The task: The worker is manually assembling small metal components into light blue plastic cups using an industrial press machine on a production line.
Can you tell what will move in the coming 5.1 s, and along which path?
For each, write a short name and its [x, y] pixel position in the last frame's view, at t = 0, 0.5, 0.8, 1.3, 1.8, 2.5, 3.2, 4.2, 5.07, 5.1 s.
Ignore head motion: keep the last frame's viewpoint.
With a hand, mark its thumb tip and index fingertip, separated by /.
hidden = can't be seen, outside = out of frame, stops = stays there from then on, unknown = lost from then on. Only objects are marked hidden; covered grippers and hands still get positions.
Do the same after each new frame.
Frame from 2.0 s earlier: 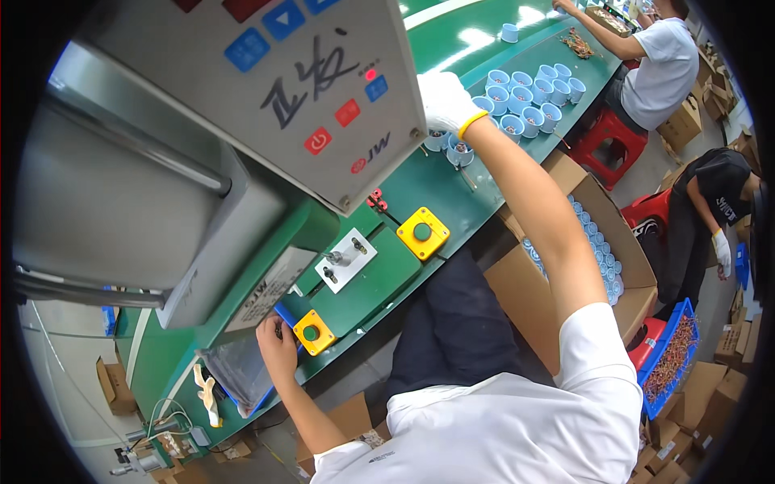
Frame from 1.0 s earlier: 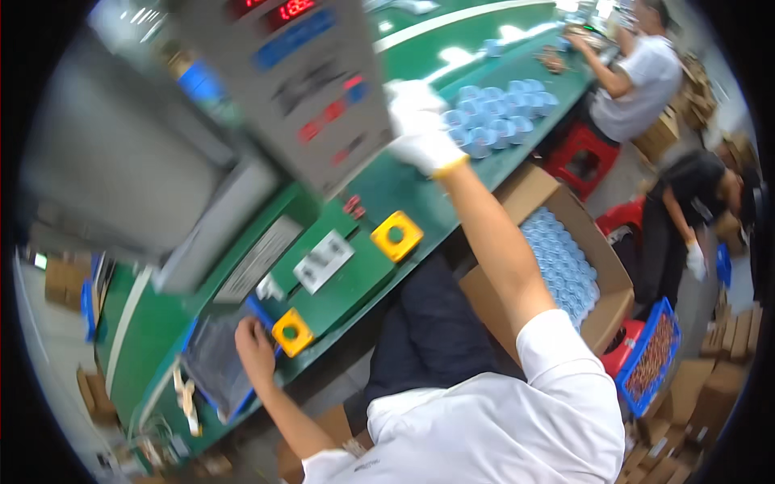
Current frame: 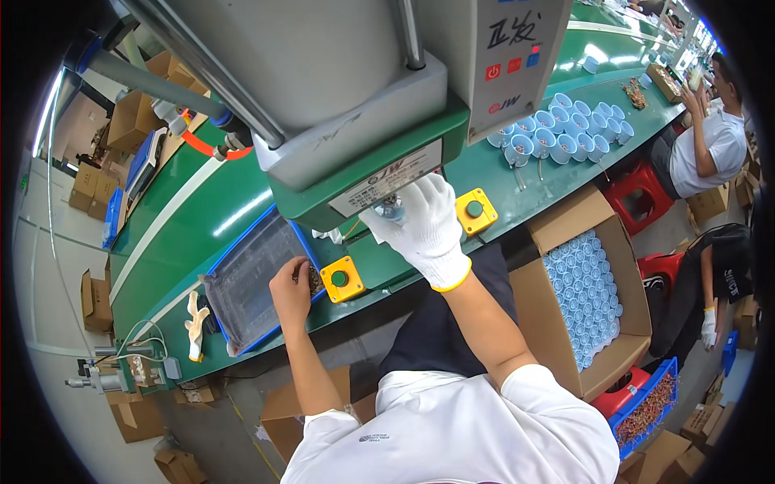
light blue plastic cup: [389, 207] [392, 204] [392, 204] [392, 204] [392, 204] [392, 204] [392, 204] [392, 204] [457, 180] [493, 160]
left hand: [305, 265]/[303, 260] [333, 281]/[332, 279] [334, 277]/[333, 275] [327, 251]/[328, 257] [340, 249]/[337, 247] [382, 199]/[371, 196] [343, 281]/[337, 277] [308, 274]/[305, 273] stops
right hand: [375, 211]/[385, 181] [458, 227]/[464, 210] [464, 218]/[469, 211] [473, 218]/[478, 198] [472, 215]/[479, 200] [474, 214]/[479, 200] [474, 221]/[480, 208] [486, 204]/[479, 187] [444, 176]/[452, 166] [458, 149]/[466, 139]

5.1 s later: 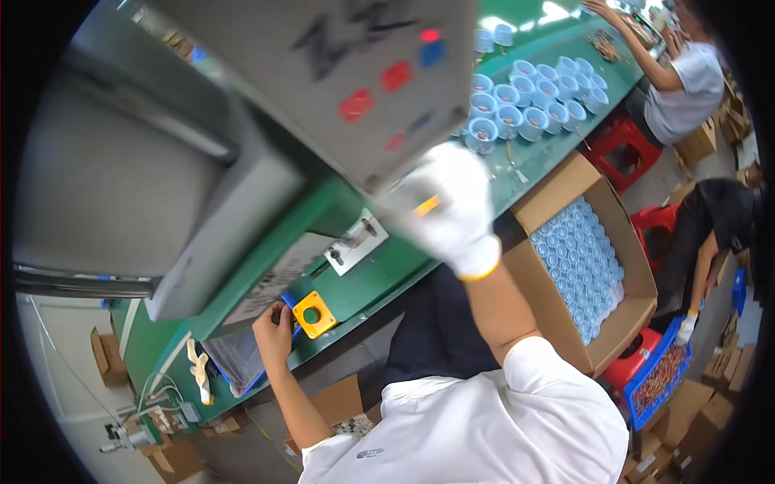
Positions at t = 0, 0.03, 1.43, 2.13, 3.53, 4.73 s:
light blue plastic cup: [397, 208] [441, 171] hidden hidden [482, 66] [482, 66]
left hand: [288, 308]/[284, 307] [288, 309]/[283, 308] [286, 303]/[282, 298] [285, 301]/[283, 301] [321, 276]/[314, 275] [342, 225]/[327, 222]
right hand: [384, 204]/[389, 193] [398, 164]/[404, 152] [324, 256]/[331, 230] [320, 245]/[331, 217] [439, 199]/[431, 188] [442, 207]/[439, 207]

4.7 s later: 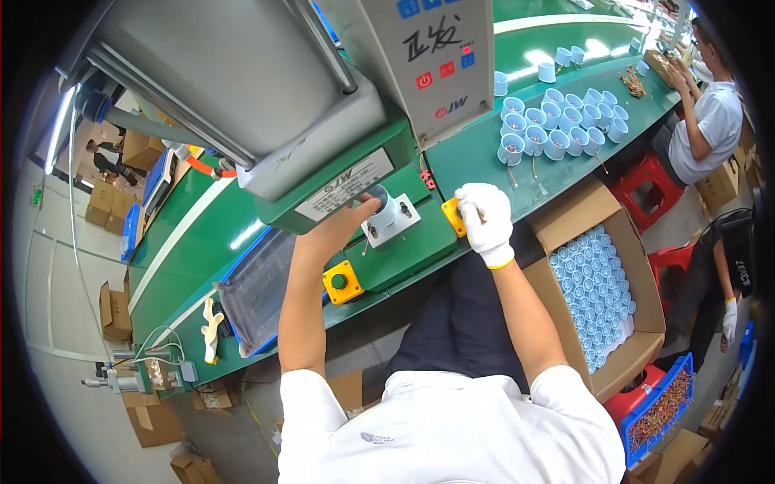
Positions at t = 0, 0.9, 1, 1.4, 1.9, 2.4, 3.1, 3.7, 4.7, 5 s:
light blue plastic cup: [378, 206] [378, 206] [378, 206] [378, 206] [378, 206] [372, 206] hidden hidden hidden [511, 74]
light blue plastic cup: [511, 149] [511, 149] [511, 149] [511, 149] [511, 149] [511, 149] [511, 149] [486, 152] [379, 215] [373, 207]
left hand: [378, 204]/[365, 201] [356, 278]/[346, 280] [352, 277]/[343, 278] [316, 270]/[310, 263] [318, 276]/[315, 272] [308, 276]/[306, 272] [312, 274]/[309, 267] [309, 276]/[306, 272] [309, 271]/[307, 267] [322, 287]/[323, 279]
right hand: [466, 203]/[463, 202] [467, 208]/[465, 210] [464, 209]/[464, 209] [468, 205]/[465, 201] [467, 200]/[460, 193] [366, 227]/[378, 168] [426, 98]/[432, 98] [482, 173]/[489, 161] [371, 223]/[374, 194] [417, 218]/[426, 202]

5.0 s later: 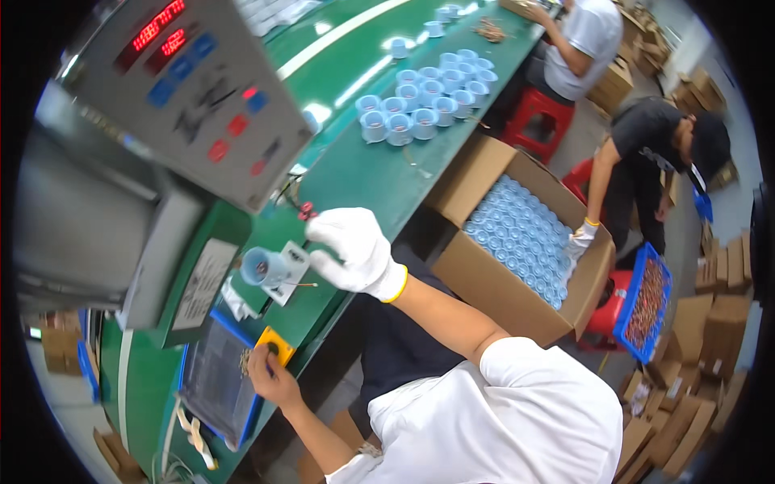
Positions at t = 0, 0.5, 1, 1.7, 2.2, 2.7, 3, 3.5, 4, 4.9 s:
left hand: [265, 352]/[262, 346] [261, 344]/[258, 340] [246, 322]/[252, 323] [261, 302]/[258, 303] [265, 260]/[256, 259] [256, 275]/[247, 267] [279, 343]/[270, 341] [241, 347]/[235, 340] [257, 345]/[253, 342] [266, 377]/[260, 375]
right hand: [313, 258]/[316, 239] [349, 234]/[348, 228] [351, 219]/[346, 212] [355, 222]/[354, 222] [356, 220]/[352, 218] [358, 222]/[352, 219] [353, 229]/[355, 230] [359, 228]/[356, 224] [366, 213]/[359, 218] [367, 200]/[356, 184]

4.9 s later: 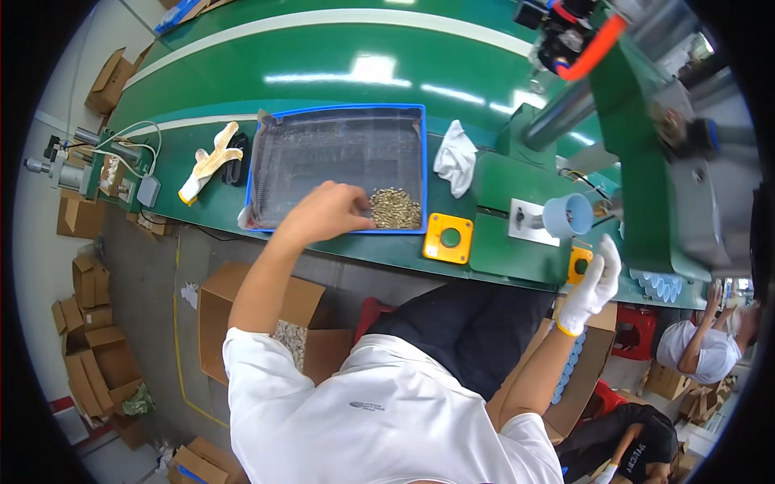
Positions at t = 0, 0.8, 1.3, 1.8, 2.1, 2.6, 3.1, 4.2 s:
light blue plastic cup: [567, 215] [632, 239] hidden hidden hidden hidden hidden hidden
light blue plastic cup: hidden hidden hidden hidden [635, 256] [567, 224] [558, 229] [557, 213]
left hand: [368, 223]/[358, 211] [369, 209]/[371, 195] [363, 205]/[362, 198] [348, 215]/[343, 204] [337, 209]/[331, 203] [414, 232]/[408, 233] [424, 248]/[421, 245] [452, 252]/[454, 247]
right hand: [598, 259]/[603, 241] [643, 237]/[650, 227] [608, 176]/[614, 171] [618, 250]/[631, 238] [627, 262]/[641, 260] [549, 229]/[593, 208] [543, 227]/[579, 207] [599, 266]/[596, 246]

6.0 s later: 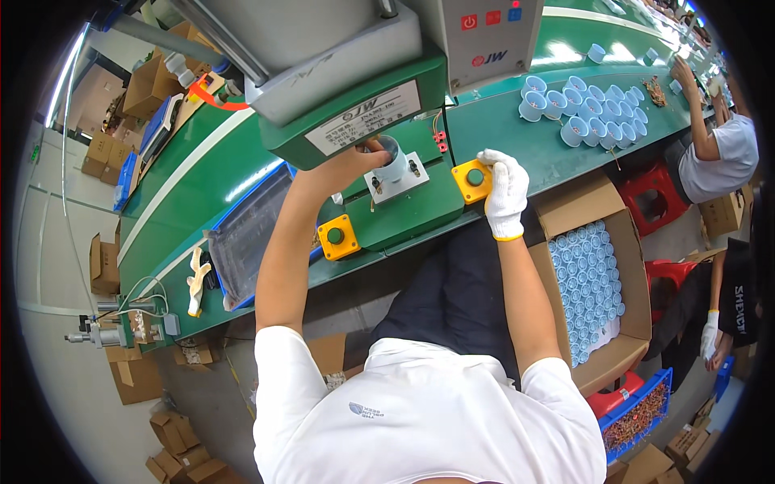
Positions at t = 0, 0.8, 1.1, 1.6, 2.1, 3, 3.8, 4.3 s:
light blue plastic cup: [532, 106] [532, 106] [532, 106] [532, 106] [532, 106] [532, 106] [388, 164] [390, 160]
left hand: [387, 158]/[374, 151] [316, 235]/[313, 230] [298, 231]/[295, 224] [300, 228]/[299, 226] [300, 229]/[298, 228] [292, 242]/[290, 241] [300, 229]/[299, 227] [337, 245]/[335, 242]
right hand: [496, 162]/[486, 153] [472, 186]/[476, 173] [475, 176]/[475, 163] [480, 174]/[479, 162] [388, 176]/[421, 125] [452, 83]/[459, 77] [378, 170]/[393, 141] [473, 180]/[475, 171]

